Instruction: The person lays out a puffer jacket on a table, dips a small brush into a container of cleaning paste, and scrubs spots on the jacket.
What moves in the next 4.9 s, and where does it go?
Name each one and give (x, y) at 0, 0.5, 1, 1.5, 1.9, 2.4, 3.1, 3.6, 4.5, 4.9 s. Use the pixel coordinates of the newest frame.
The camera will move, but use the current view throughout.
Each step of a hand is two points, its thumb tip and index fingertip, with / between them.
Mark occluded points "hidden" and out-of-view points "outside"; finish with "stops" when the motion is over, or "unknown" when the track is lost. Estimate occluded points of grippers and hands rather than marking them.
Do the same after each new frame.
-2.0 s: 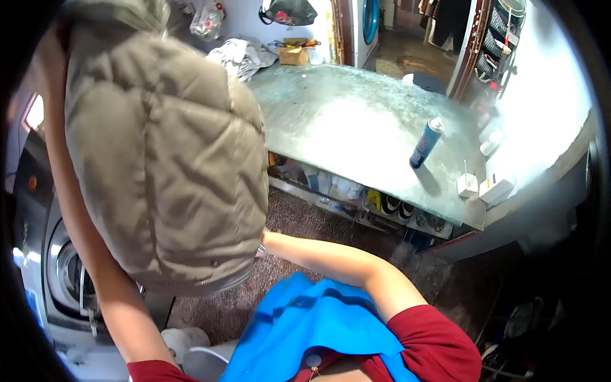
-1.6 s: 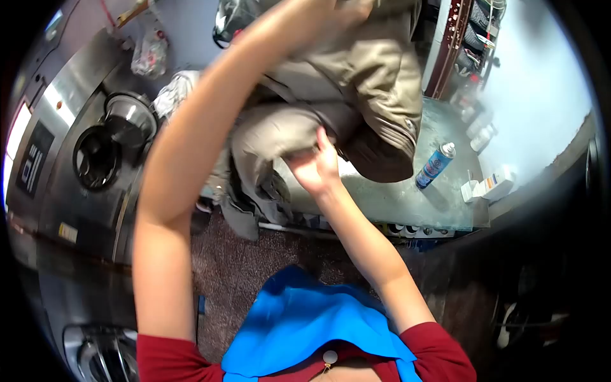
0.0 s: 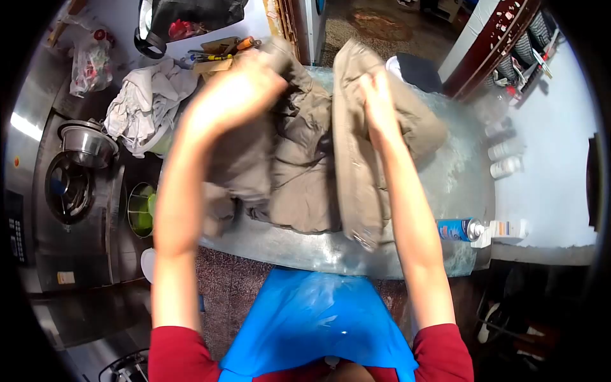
tan puffer jacket: (310, 148) (318, 153) (312, 187) (316, 189) (321, 171) (312, 159) (291, 163) (275, 181) (259, 175) (301, 181)
left hand: (269, 85)/(261, 70) (255, 207)/(238, 192) (219, 259)/(221, 247) (188, 149)/(184, 143) (281, 126)/(271, 127) (243, 106)/(249, 82) (282, 229)/(282, 221) (260, 249)/(256, 241) (149, 165)/(145, 145) (232, 186)/(234, 167)
right hand: (364, 77)/(376, 70) (380, 217)/(388, 218) (382, 281)/(394, 267) (406, 118)/(415, 104) (410, 102)/(392, 81) (484, 121)/(488, 118) (323, 208)/(327, 173) (332, 249)/(334, 241) (275, 238)/(263, 212) (259, 276)/(256, 250)

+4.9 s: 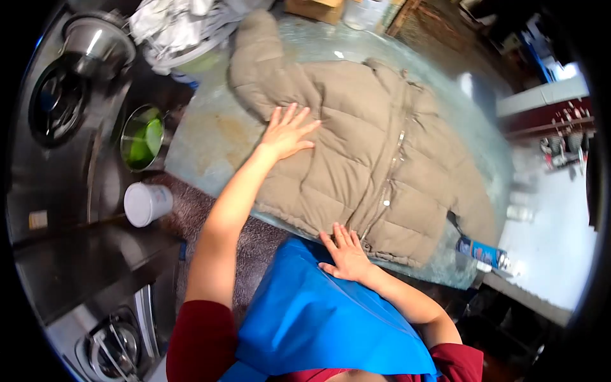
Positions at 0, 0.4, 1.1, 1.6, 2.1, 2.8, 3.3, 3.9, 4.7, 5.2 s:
small white square paste container: (486, 262) (486, 262) (486, 262) (486, 262) (486, 262) (486, 262) (486, 262) (486, 262) (484, 261) (451, 285)
left hand: (312, 148)/(319, 125) (295, 226)/(289, 186) (363, 144)/(371, 108) (388, 163)/(397, 135) (376, 208)/(383, 193) (362, 295)/(361, 288) (356, 261)/(357, 255) (398, 262)/(412, 240) (408, 272)/(419, 249) (387, 267)/(411, 256)
right hand: (323, 264)/(325, 233) (360, 199)/(369, 173) (404, 142)/(423, 126) (382, 214)/(396, 191) (417, 248)/(428, 236) (421, 219)/(412, 212) (409, 213)/(406, 210) (405, 253)/(417, 234) (481, 267)/(500, 260) (449, 293)/(472, 280)

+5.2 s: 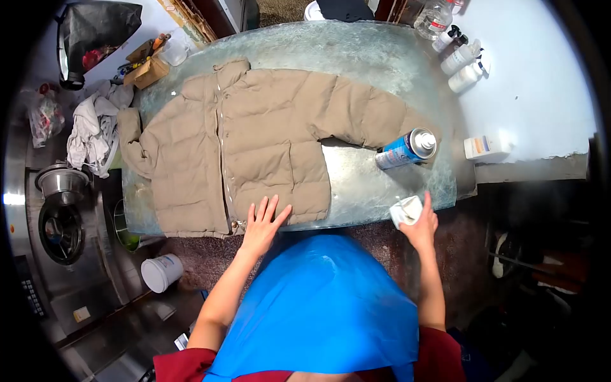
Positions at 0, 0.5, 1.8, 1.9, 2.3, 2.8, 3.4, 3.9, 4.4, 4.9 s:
small white square paste container: (407, 212) (349, 184) stops
white toothbrush: (406, 211) (338, 194) (380, 206) (384, 205) (301, 182) (258, 181) (251, 183) (255, 174) (244, 172) (250, 161)
left hand: (270, 230)/(285, 208) (256, 231)/(272, 211) (247, 222)/(250, 212) (246, 222)/(249, 213) (236, 226)/(237, 216) (232, 232)/(235, 220) (245, 238)/(247, 220) (247, 237)/(249, 221) (251, 237)/(250, 221) (252, 237)/(251, 221)
right hand: (403, 224)/(429, 193) (352, 204)/(349, 169) (381, 212)/(383, 205) (386, 212)/(387, 207) (322, 191)/(317, 187) (280, 182)/(280, 183) (270, 199)/(258, 187) (271, 190)/(263, 182) (262, 182)/(258, 177) (264, 174)/(262, 169)

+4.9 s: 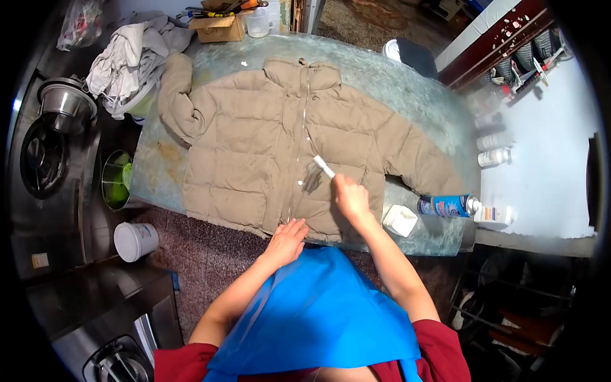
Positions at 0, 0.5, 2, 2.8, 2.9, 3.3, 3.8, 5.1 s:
white toothbrush: (329, 172) (411, 224) (352, 233) (315, 223) (312, 218) (315, 218) (338, 154) (354, 133)
left hand: (302, 245)/(306, 229) (329, 247)/(337, 232) (299, 252)/(303, 239) (296, 253)/(302, 239) (296, 255)/(301, 240) (296, 255)/(300, 240) (289, 193)/(293, 181) (289, 192)/(294, 182)
right hand: (339, 189)/(340, 183) (415, 233)/(414, 229) (366, 248)/(364, 244) (329, 242)/(331, 239) (326, 236)/(327, 233) (327, 235)/(329, 233) (345, 164)/(348, 164) (362, 145)/(365, 148)

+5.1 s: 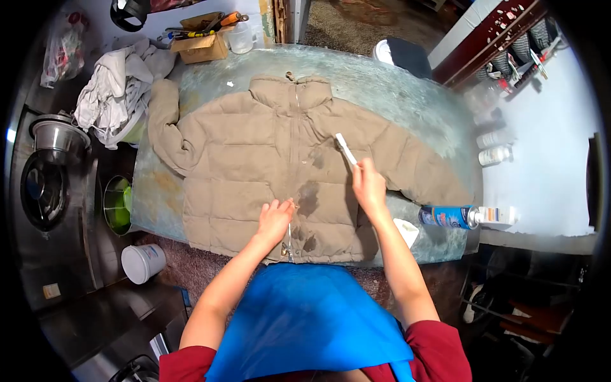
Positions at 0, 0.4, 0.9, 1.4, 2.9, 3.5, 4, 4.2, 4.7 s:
white toothbrush: (348, 154) (417, 250) (410, 247) (427, 261) (358, 171) (357, 184) (363, 184) (362, 186) (410, 195)
left hand: (287, 217)/(291, 206) (297, 170)/(291, 155) (293, 155)/(292, 158) stops
right hand: (357, 167)/(360, 169) (422, 261)/(422, 263) (415, 258)/(416, 259) (429, 272)/(431, 274) (364, 182)/(367, 185) (367, 193)/(371, 195) (365, 195)/(368, 196) (369, 193)/(372, 194) (417, 213)/(417, 214)

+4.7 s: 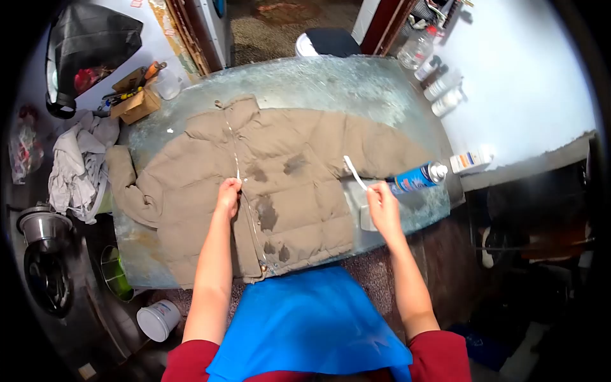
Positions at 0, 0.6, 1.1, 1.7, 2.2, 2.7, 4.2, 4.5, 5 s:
white toothbrush: (357, 176) (384, 222) (405, 228) (379, 199) (338, 157) (338, 154) (263, 158) (265, 155) (280, 152)
right hand: (370, 191)/(371, 191) (388, 231)/(391, 232) (410, 237)/(414, 237) (395, 217)/(394, 219) (347, 169)/(350, 169) (346, 165)/(349, 166) (272, 165)/(277, 164) (273, 162)/(278, 162) (288, 162)/(292, 161)

